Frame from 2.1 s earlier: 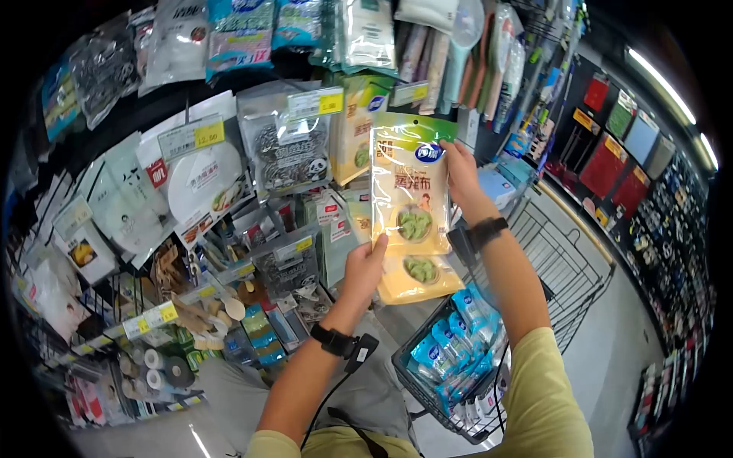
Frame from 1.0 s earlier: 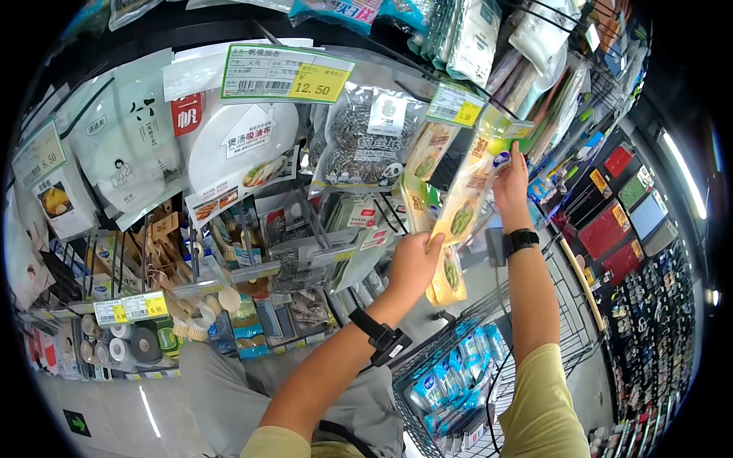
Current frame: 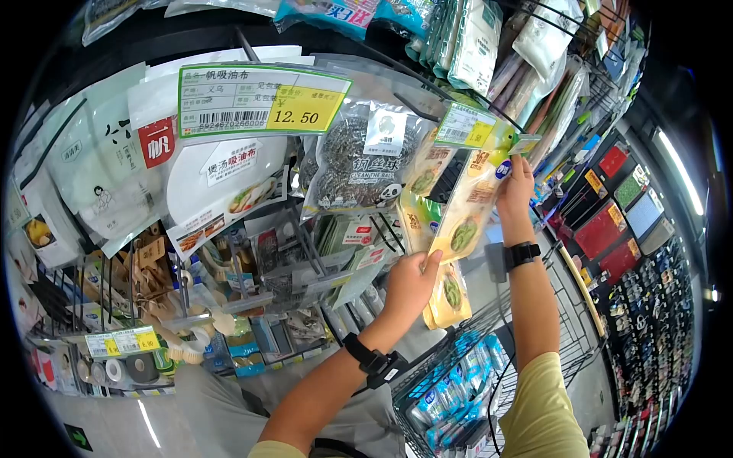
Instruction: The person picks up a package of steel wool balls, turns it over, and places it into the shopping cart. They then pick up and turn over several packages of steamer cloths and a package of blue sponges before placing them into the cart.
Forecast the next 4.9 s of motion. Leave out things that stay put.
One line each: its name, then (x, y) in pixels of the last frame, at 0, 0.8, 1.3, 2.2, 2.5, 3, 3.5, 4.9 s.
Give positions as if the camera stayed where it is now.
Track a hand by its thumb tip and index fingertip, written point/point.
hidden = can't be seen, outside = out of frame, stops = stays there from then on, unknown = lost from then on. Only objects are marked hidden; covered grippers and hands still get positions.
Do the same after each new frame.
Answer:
yellow and green steamer cloth package: (472, 195) (478, 197) (476, 197) (448, 157) stops
yellow and green steamer cloth package: (438, 269) (447, 270) (444, 271) (452, 283) (425, 368) (512, 365) (364, 444) (490, 267)
yellow and green steamer cloth package: hidden hidden hidden hidden hidden (369, 401) (363, 359) (418, 287)
left hand: (440, 254)/(432, 262) (447, 258)/(439, 267) (442, 256)/(436, 265) (436, 295)/(435, 282) (412, 384)/(388, 345) (359, 416)/(362, 392) (359, 433)/(355, 406) (428, 323)/(420, 318)
right hand: (516, 153)/(510, 150) (521, 155)/(516, 150) (520, 155)/(516, 151) (471, 157)/(479, 154) (447, 361)/(445, 335) (497, 393)/(503, 385) outside (517, 214)/(507, 211)

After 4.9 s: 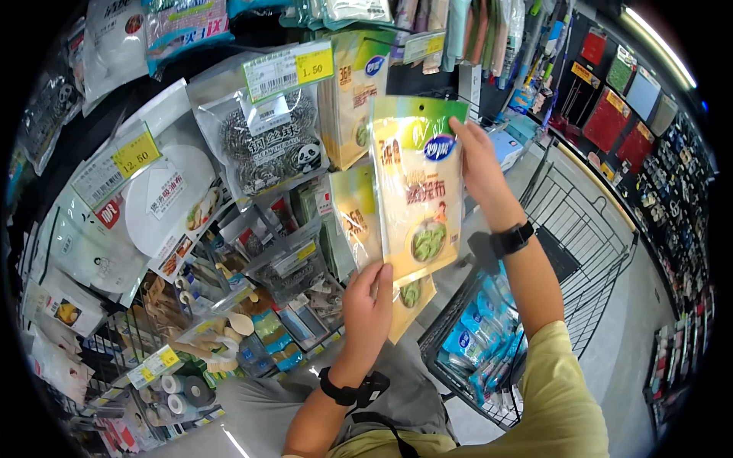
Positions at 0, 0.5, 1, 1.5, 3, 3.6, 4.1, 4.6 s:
yellow and green steamer cloth package: (419, 189) (417, 132) (417, 123) (414, 119) (365, 104) stops
yellow and green steamer cloth package: (369, 235) (371, 173) (364, 156) (362, 157) (412, 305) (355, 367) (451, 271) (415, 165)
left hand: (389, 269)/(385, 265) (392, 211)/(392, 206) (385, 193)/(385, 191) (380, 192)/(382, 189) (394, 361)/(361, 314) (354, 393)/(380, 365) (400, 346)/(388, 319) (383, 246)/(382, 232)
right hand: (455, 120)/(446, 121) (443, 70)/(435, 67) (444, 53)/(437, 49) (444, 51)/(435, 50) (459, 284)/(457, 265) (375, 456)/(365, 420) (484, 282)/(473, 269) (459, 105)/(453, 100)

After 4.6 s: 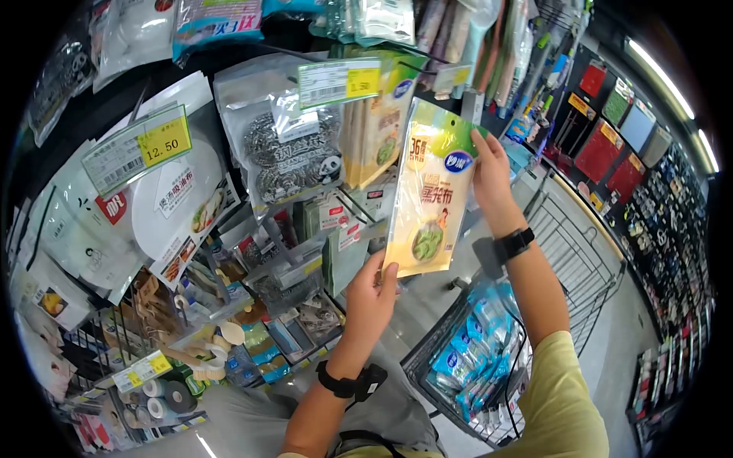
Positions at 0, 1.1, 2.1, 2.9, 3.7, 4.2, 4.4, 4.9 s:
yellow and green steamer cloth package: (431, 190) (431, 146) (387, 125) (382, 134) stops
left hand: (395, 266)/(393, 252) (401, 220)/(394, 202) (411, 314)/(391, 288) (265, 404)/(267, 397) (237, 408)/(230, 417) (240, 400)/(241, 412) (236, 395)/(235, 405) (244, 396)/(237, 403)
right hand: (476, 136)/(470, 131) (468, 85)/(467, 77) (448, 132)/(456, 121) (380, 133)/(405, 108) (428, 449)/(426, 452) outside outside outside

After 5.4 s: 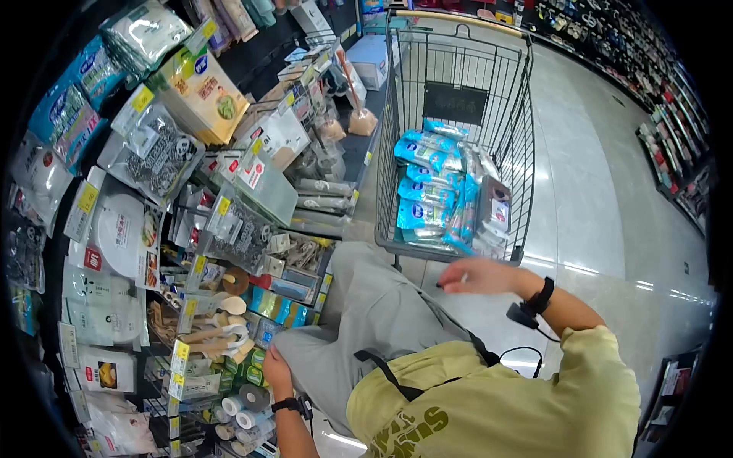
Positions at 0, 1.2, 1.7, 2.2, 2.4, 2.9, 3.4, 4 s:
wire shopping cart: (456, 143) (453, 144) (452, 143) (455, 149) (453, 152) (447, 164) (435, 168) (425, 167)
gray steel wool ball package: (494, 214) (494, 214) (494, 214) (494, 214) (494, 214) (494, 214) (466, 261) (452, 258)
left hand: (273, 347)/(276, 354) (268, 355)/(276, 361) (315, 339)/(309, 334) (429, 280)/(415, 259) (422, 283)/(406, 273) (406, 287)/(395, 289) (374, 264)/(371, 278) (355, 264)/(360, 275)
right hand: (449, 292)/(444, 284) (488, 209)/(484, 188) (490, 194)/(490, 169) (501, 226)/(512, 219) (497, 238)/(508, 226) (496, 249)/(468, 239) (482, 251)/(461, 235) (478, 253)/(458, 240)

